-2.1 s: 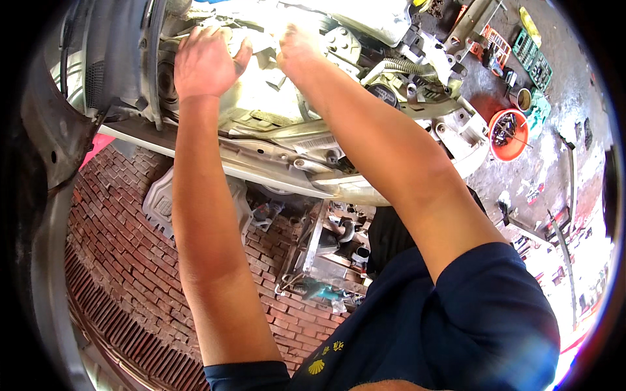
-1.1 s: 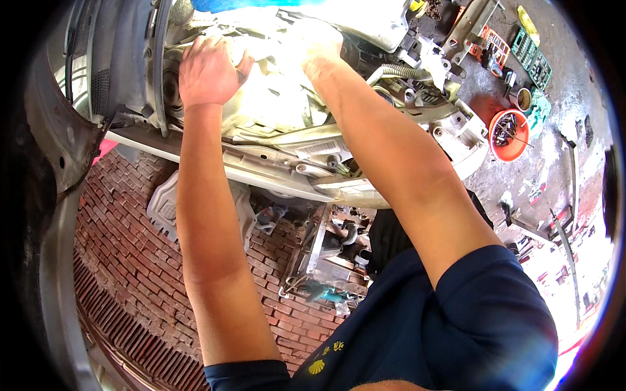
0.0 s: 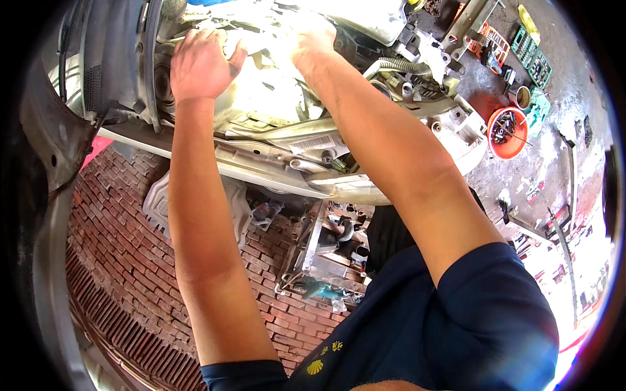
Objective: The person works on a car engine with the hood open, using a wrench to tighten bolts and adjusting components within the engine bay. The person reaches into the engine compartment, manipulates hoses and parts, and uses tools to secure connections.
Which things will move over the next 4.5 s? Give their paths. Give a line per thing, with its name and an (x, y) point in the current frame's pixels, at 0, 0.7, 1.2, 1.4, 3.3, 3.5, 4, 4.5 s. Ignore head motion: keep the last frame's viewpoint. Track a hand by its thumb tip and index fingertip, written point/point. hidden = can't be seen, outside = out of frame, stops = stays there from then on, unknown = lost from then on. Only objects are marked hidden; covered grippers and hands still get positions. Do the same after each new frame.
metal ratchet wrench: (266, 40) (261, 40) (264, 36) (269, 34) (302, 20) (254, 39) (257, 38) (268, 33)
left hand: (244, 41)/(220, 40) (243, 38)/(220, 36) (242, 42)/(218, 38) (244, 37)/(221, 37) (296, 18)/(270, 6) (240, 48)/(218, 40) (245, 46)/(221, 37) (244, 45)/(224, 38)
right hand: (313, 12)/(301, 7) (289, 5)/(278, 2) (304, 6)/(297, 0) (317, 10)/(309, 6) outside/(337, 1) (287, 15)/(276, 17) (303, 2)/outside outside

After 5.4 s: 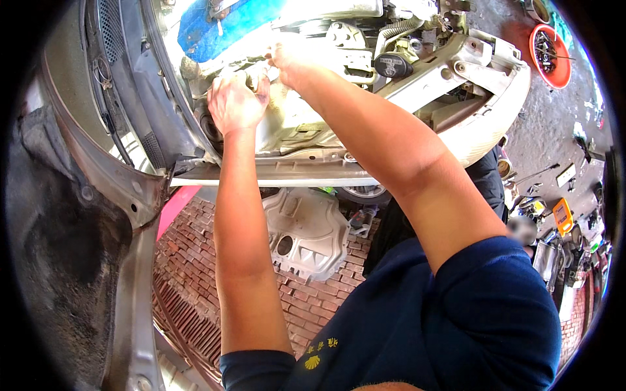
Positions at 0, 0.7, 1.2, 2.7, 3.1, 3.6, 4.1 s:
metal ratchet wrench: (263, 67) (276, 62) (278, 62) (280, 63) (261, 64) (269, 64) (280, 61)
right hand: (272, 38)/(267, 38) (293, 13)/(285, 13) (289, 10)/(281, 9) (289, 30)/(283, 31) (270, 56)/(269, 58) (271, 58)/(275, 55) (287, 35)/(295, 34)

